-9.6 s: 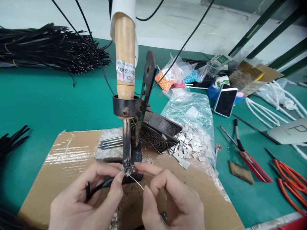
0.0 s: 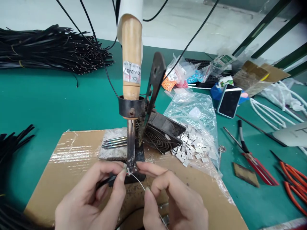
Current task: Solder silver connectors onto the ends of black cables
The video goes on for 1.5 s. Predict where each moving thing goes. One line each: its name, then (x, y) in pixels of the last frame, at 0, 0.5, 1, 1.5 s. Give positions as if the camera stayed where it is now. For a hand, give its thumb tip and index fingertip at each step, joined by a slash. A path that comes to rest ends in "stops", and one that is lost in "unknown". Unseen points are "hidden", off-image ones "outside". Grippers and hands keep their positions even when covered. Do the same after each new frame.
left hand: (124, 168)/(119, 172) (121, 173)/(120, 173) (132, 161)/(124, 165) (125, 173)/(120, 176)
right hand: (150, 193)/(150, 205) (152, 191)/(151, 204) (149, 187)/(149, 203) (148, 185)/(149, 202)

